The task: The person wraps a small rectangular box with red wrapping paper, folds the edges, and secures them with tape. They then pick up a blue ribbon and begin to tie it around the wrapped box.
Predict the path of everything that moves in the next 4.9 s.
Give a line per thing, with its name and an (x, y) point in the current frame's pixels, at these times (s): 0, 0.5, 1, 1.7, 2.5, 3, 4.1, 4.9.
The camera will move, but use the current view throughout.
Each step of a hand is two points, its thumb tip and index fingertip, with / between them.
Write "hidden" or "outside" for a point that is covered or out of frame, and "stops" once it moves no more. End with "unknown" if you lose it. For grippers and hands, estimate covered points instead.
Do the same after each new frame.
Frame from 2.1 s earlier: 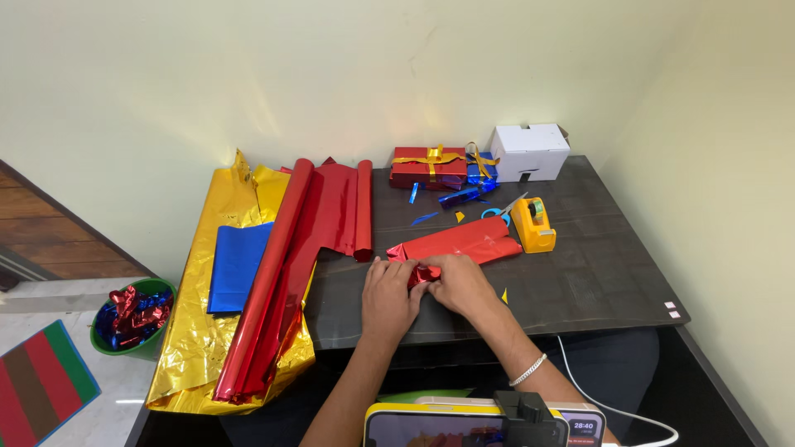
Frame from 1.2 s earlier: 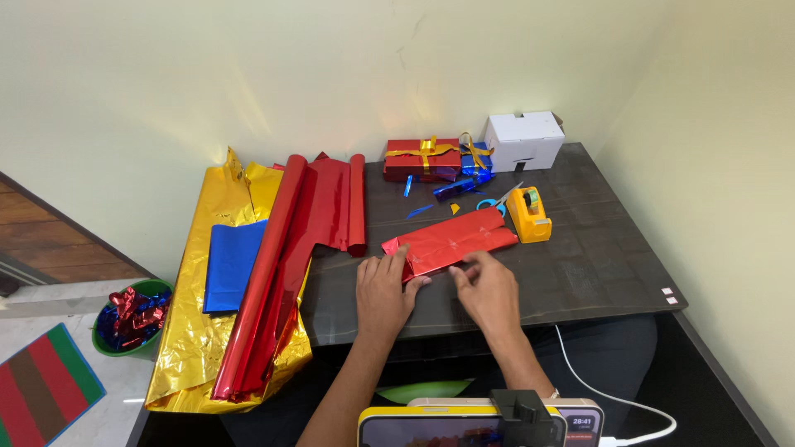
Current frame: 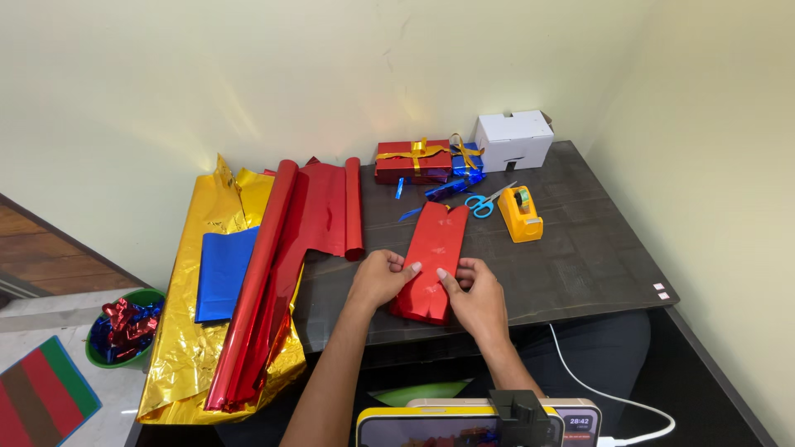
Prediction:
box wrapped in red foil paper: (431, 262) (417, 240) (405, 254) (404, 261) (405, 265) stops
left hand: (418, 267)/(397, 265) (399, 214)/(388, 197) (404, 222)/(399, 208) (411, 222)/(393, 230) (403, 218)/(383, 215) (400, 233)/(378, 216) (403, 230)/(371, 216) (403, 231)/(369, 220)
right hand: (440, 273)/(462, 262) (431, 274)/(438, 245) (435, 229)/(439, 211) (426, 223)/(431, 219) (428, 248)/(421, 230) (428, 252)/(424, 225) (519, 203)/(526, 201) (528, 209)/(535, 218)

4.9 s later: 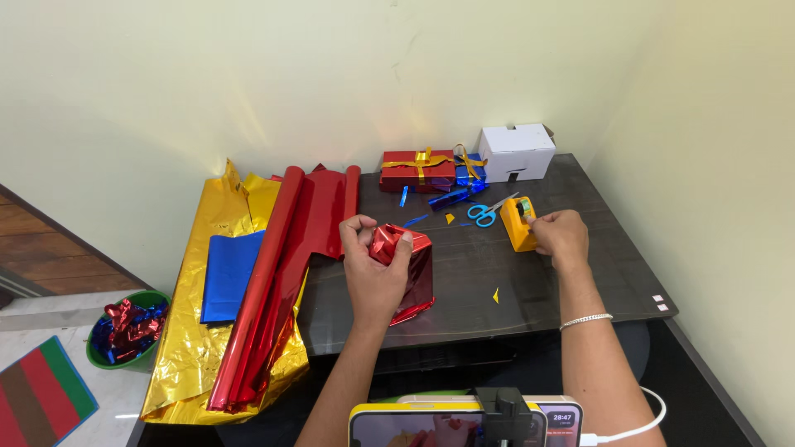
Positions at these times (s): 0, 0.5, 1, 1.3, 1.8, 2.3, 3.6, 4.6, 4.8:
piece of clear tape: hidden (536, 217) (531, 229) (532, 235) (534, 237) (535, 245) (426, 245) hidden hidden
right hand: (530, 219)/(537, 228) (543, 210)/(544, 220) (537, 231)/(533, 232) (534, 237)/(558, 227) (538, 239)/(558, 232) (536, 243)/(556, 236) (428, 244)/(448, 226) (428, 252)/(427, 226) (418, 246)/(417, 227)

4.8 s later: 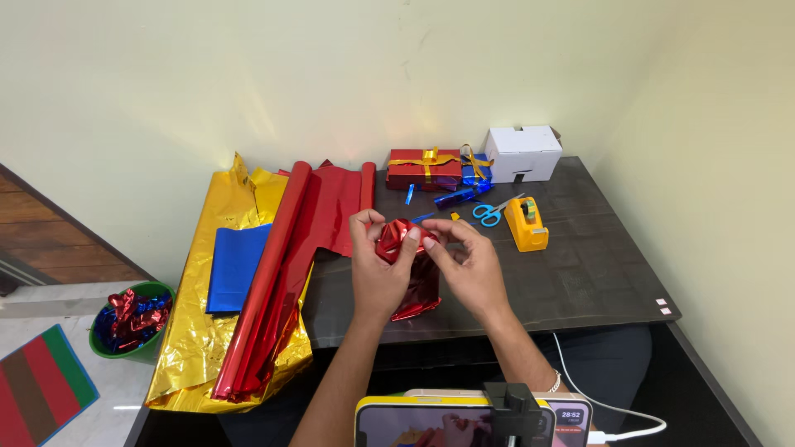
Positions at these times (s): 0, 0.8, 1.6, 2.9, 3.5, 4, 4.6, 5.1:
box wrapped in red foil paper: (417, 268) (412, 271) (412, 279) (412, 280) (411, 283) (413, 282) (410, 280) (410, 277)
left hand: (414, 232)/(386, 219) (387, 247)/(382, 237) (386, 251)/(375, 242) (377, 250)/(378, 252) (383, 250)/(379, 253) (387, 254)/(380, 247) (382, 255)/(382, 245) (381, 246)/(379, 236)
right hand: (424, 242)/(422, 223) (424, 239)/(429, 206) (399, 247)/(380, 241) (398, 250)/(381, 244) (397, 256)/(379, 251) (399, 246)/(389, 241) (410, 254)/(388, 245) (415, 261)/(390, 255)

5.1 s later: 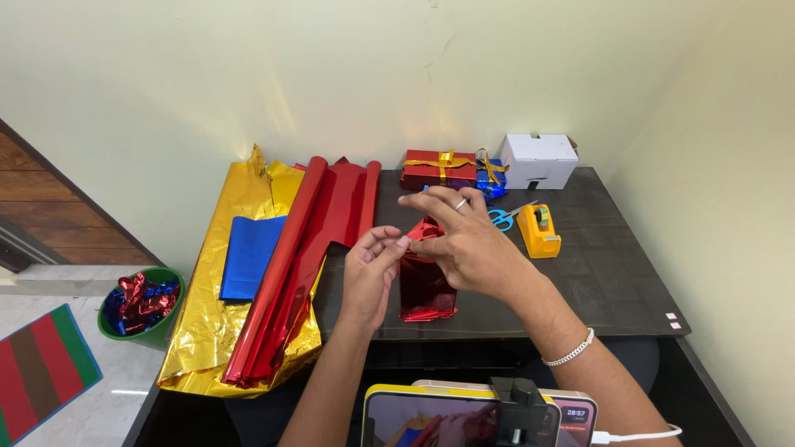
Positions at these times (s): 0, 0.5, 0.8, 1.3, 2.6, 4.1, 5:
piece of clear tape: hidden hidden hidden hidden (554, 229) (546, 256) (416, 248)
left hand: (399, 242)/(398, 232) (407, 247)/(407, 222) (410, 245)/(415, 224) (412, 246)/(413, 223) (411, 240)/(415, 219) (404, 240)/(405, 223) (408, 247)/(401, 231)
right hand: (433, 258)/(409, 250) (468, 232)/(479, 207) (551, 230)/(570, 227) (548, 229)/(552, 235) (559, 229)/(560, 231) (547, 256)/(568, 251) (423, 247)/(437, 218)

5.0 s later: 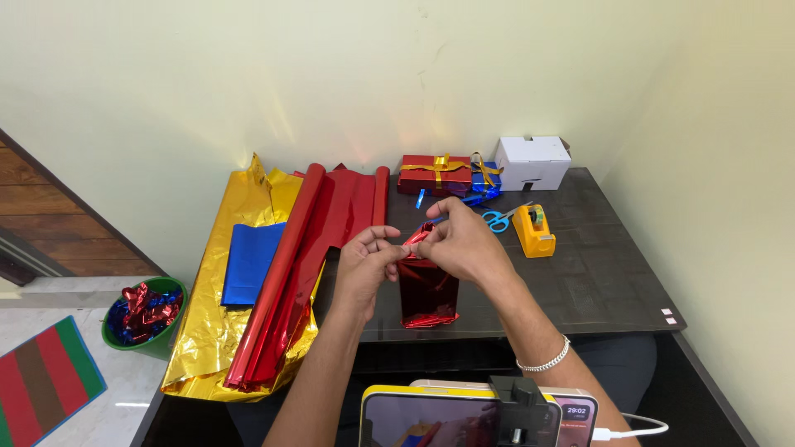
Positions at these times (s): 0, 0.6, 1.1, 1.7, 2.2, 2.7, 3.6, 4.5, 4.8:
box wrapped in red foil paper: (427, 278) (429, 280) (428, 280) (427, 274) (424, 254) (411, 232) (412, 237) stops
left hand: (405, 249)/(398, 233) (405, 246)/(398, 232) (403, 243)/(387, 244) (402, 236)/(390, 237) (403, 212)/(391, 213) (390, 198)/(391, 193) (398, 201)/(395, 196) (394, 198)/(392, 201) (402, 203)/(393, 205)
right hand: (420, 249)/(432, 220) (416, 245)/(432, 219) (409, 247)/(430, 222) (439, 222)/(444, 206) (440, 208)/(437, 212) (425, 198)/(424, 190) (428, 199)/(426, 190) (428, 207)/(422, 196) (422, 203)/(421, 196)

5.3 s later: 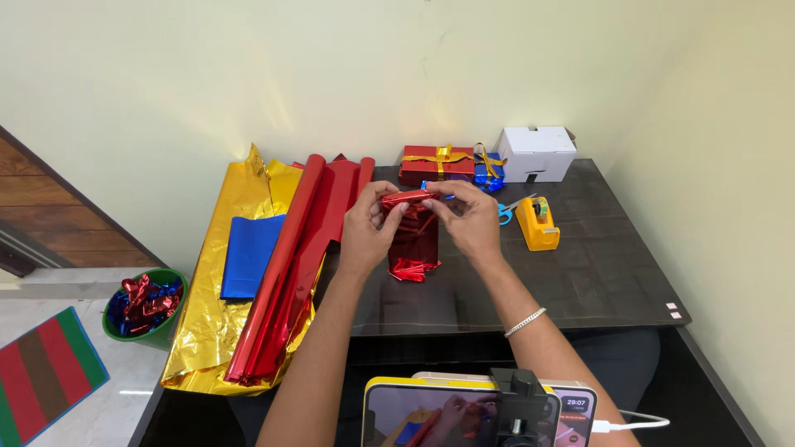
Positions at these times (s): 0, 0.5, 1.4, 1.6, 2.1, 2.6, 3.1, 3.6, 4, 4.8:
piece of clear tape: hidden hidden hidden (547, 222) (546, 230) (542, 247) (448, 231) (410, 214) (410, 211) hidden
right hand: (427, 203)/(428, 186) (529, 213)/(543, 211) (556, 212)/(549, 223) (552, 222)/(548, 224) (551, 233)/(546, 234) (545, 246)/(543, 250) (449, 233)/(468, 190) (412, 215)/(432, 180) (411, 212)/(446, 185) (414, 215)/(432, 199)

